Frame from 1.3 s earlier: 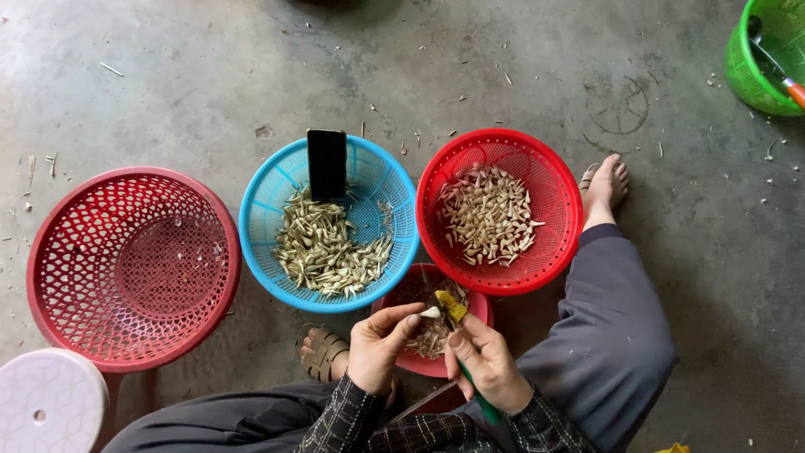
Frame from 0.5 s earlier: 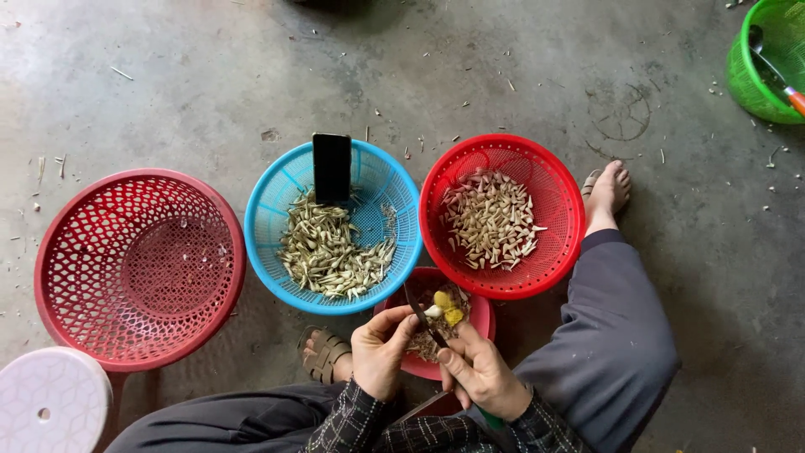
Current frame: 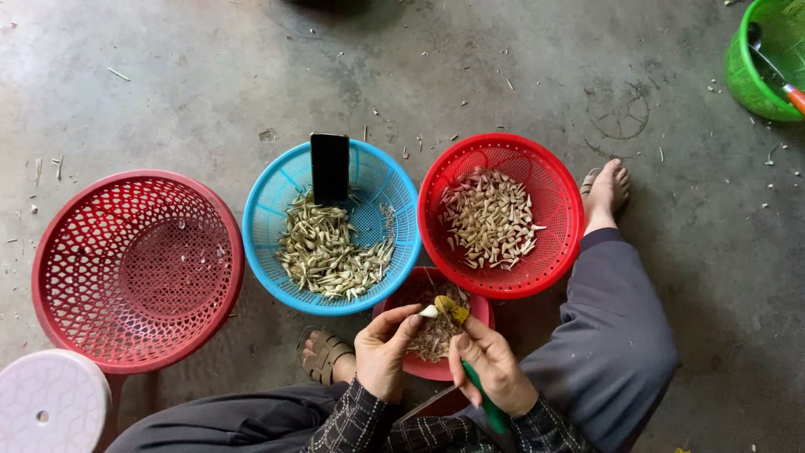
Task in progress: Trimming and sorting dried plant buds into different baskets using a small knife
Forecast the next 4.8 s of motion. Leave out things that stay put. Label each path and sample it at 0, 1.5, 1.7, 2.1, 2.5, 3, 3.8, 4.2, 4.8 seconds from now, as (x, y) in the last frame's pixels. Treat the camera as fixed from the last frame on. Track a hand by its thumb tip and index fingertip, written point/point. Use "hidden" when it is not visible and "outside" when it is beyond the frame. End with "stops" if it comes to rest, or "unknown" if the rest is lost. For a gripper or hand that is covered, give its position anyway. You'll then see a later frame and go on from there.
small green-handled knife: (464, 361) (456, 363) (456, 363) (456, 364) (448, 361) (447, 359) (475, 353) (455, 361) (456, 363)
right hand: (463, 342)/(444, 309) (452, 350)/(431, 312) (451, 348)/(433, 309) (451, 349)/(434, 312) (443, 355)/(434, 332) (443, 358)/(447, 354) (470, 329)/(464, 346) (454, 349)/(435, 333) (455, 353)/(434, 339)

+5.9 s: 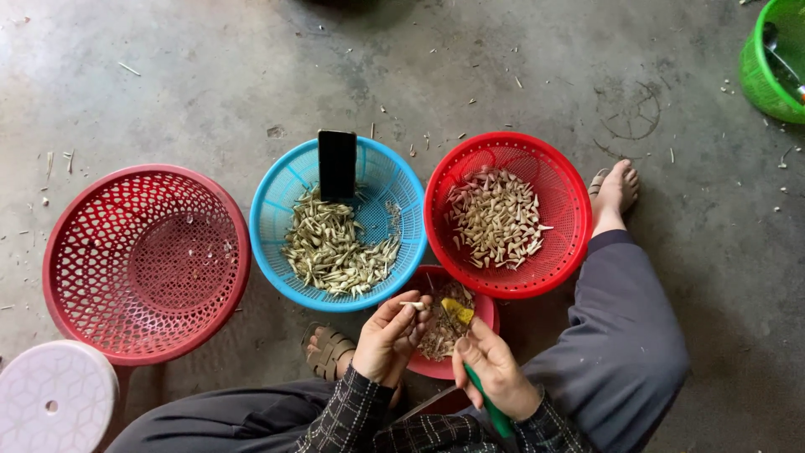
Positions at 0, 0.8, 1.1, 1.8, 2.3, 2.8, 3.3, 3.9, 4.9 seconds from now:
small green-handled knife: (464, 357) (458, 356) (456, 357) (497, 365) (465, 357) stops
left hand: (406, 309)/(414, 294) (418, 319)/(418, 303) (423, 323)/(423, 310) (373, 214)/(375, 216) (368, 227)/(365, 227) (415, 314)/(417, 307) (419, 321)/(418, 313) (420, 321)/(424, 307) (422, 325)/(422, 314)
right hand: (462, 343)/(446, 308) (453, 349)/(436, 325) (451, 355)/(446, 342) (492, 345)/(481, 319) (457, 338)/(441, 308) (458, 346)/(433, 315) (464, 352)/(436, 320) (461, 344)/(453, 300) (460, 344)/(445, 309)

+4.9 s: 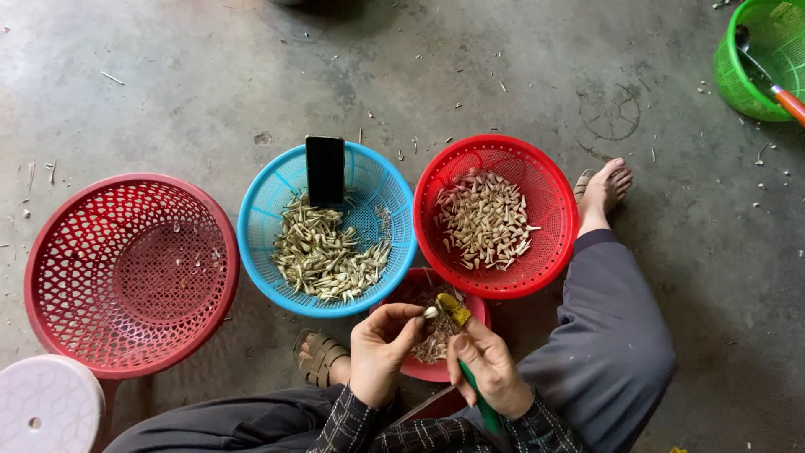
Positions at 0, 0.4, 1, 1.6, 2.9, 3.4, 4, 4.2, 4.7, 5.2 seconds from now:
small green-handled knife: (460, 359) (457, 360) (446, 354) (450, 353) (502, 352) (482, 361) (459, 362) (450, 361) (447, 369) (447, 368)
pale dried bud: hidden hidden hidden hidden hidden hidden (400, 265) (419, 309) (415, 324) (415, 326)
left hand: (420, 325)/(419, 314) (411, 319)/(417, 310) (416, 322)/(419, 311) (419, 323)/(419, 313) (493, 311)/(501, 290) (351, 216)/(350, 217) (398, 275)/(398, 261) (413, 322)/(410, 313) (408, 334)/(405, 324) (410, 335)/(407, 327)
right hand: (458, 342)/(442, 308) (457, 349)/(442, 321) (438, 357)/(438, 350) (444, 350)/(445, 357) (505, 327)/(504, 300) (467, 358)/(465, 371) (453, 338)/(447, 324) (439, 356)/(432, 319) (436, 366)/(425, 334) (436, 366)/(425, 333)

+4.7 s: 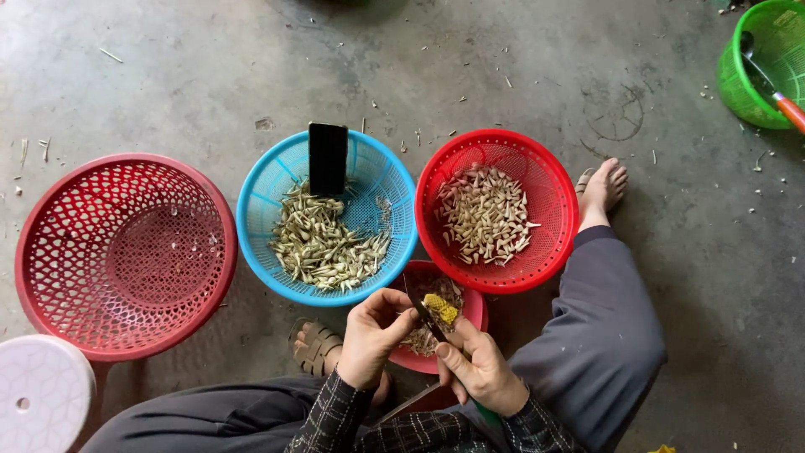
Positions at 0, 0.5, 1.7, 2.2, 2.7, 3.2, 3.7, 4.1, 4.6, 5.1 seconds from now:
small green-handled knife: (450, 352) (450, 351) (456, 360) (449, 351) (449, 351) (521, 344) (456, 344) (460, 353) (455, 354) (446, 351)
pale dried bud: (419, 308) (419, 310) (424, 302) (420, 307) (422, 309) (430, 297) (438, 284) (424, 301) (425, 302) (413, 296)
left hand: (412, 317)/(409, 308) (414, 319)/(411, 311) (417, 313)/(417, 302) (412, 312)/(413, 302) (417, 318)/(418, 310) (477, 289)/(489, 259) (429, 275)/(422, 236) (409, 310)/(417, 288) (406, 307)/(413, 301) (409, 307)/(410, 295)
right hand: (440, 349)/(429, 318) (440, 349)/(429, 317) (451, 346)/(445, 296) (442, 345)/(428, 321) (442, 345)/(432, 328) (526, 313)/(525, 274) (454, 339)/(450, 316) (462, 343)/(438, 309) (453, 336)/(441, 296) (441, 347)/(439, 332)

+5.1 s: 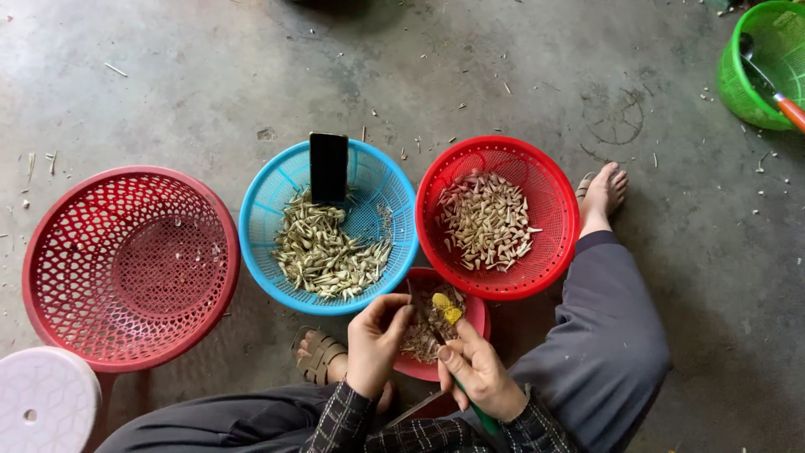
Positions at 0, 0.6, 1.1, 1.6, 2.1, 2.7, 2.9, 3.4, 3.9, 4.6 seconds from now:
small green-handled knife: (448, 357) (531, 350) (460, 352) (447, 350) (436, 359) (427, 352) (431, 349) (425, 363) (426, 360) (426, 354)
pale dried bud: hidden hidden hidden (405, 294) (401, 323) (415, 322) (418, 328) (400, 314) stops
left hand: (410, 313)/(411, 302) (440, 242)/(455, 235) (352, 235)/(351, 237) (401, 312)/(400, 297) (388, 318)/(394, 315) (404, 323)/(407, 316) (412, 337)/(415, 322) (389, 321)/(392, 310) (395, 325)/(393, 316) (398, 327)/(398, 317)
right hand: (443, 353)/(441, 338) (541, 332)/(551, 287) (454, 348)/(455, 346) (436, 335)/(420, 288) (428, 341)/(410, 332) (421, 348)/(410, 310) (418, 342)/(410, 312) (419, 355)/(410, 317) (417, 355)/(413, 310) (419, 348)/(416, 313)

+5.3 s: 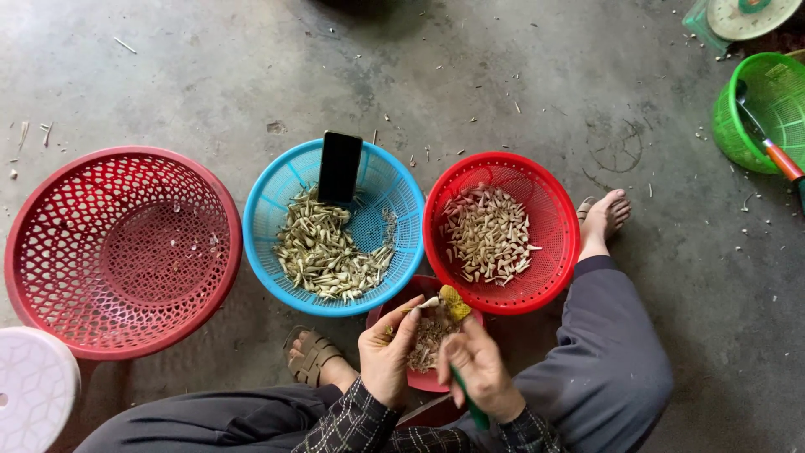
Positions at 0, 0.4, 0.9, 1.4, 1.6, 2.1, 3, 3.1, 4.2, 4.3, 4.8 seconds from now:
small green-handled knife: (452, 359) (453, 355) (448, 347) (443, 348) (460, 351) (447, 354) (447, 361) (446, 364) (478, 385) (476, 382) (480, 375)
pale dried bud: (429, 303) (433, 306) (418, 308) (416, 309) (424, 303) (424, 307) (419, 310) (417, 310) (444, 329) stops
left hand: (415, 317)/(419, 301) (417, 319)/(425, 305) (414, 318)/(417, 305) (412, 319)/(413, 307) (411, 315)/(415, 301) (418, 320)/(417, 304) (413, 319)/(414, 309) (415, 321)/(415, 311) (441, 340)/(440, 333) (441, 342)/(441, 337) (445, 344)/(438, 326)
right hand: (451, 355)/(458, 311) (452, 340)/(438, 302) (440, 345)/(427, 328) (434, 348)/(425, 324) (451, 337)/(442, 323) (439, 346)/(430, 310) (444, 349)/(429, 311) (444, 350)/(427, 312) (478, 375)/(458, 321) (475, 374)/(454, 333) (482, 364)/(454, 326)

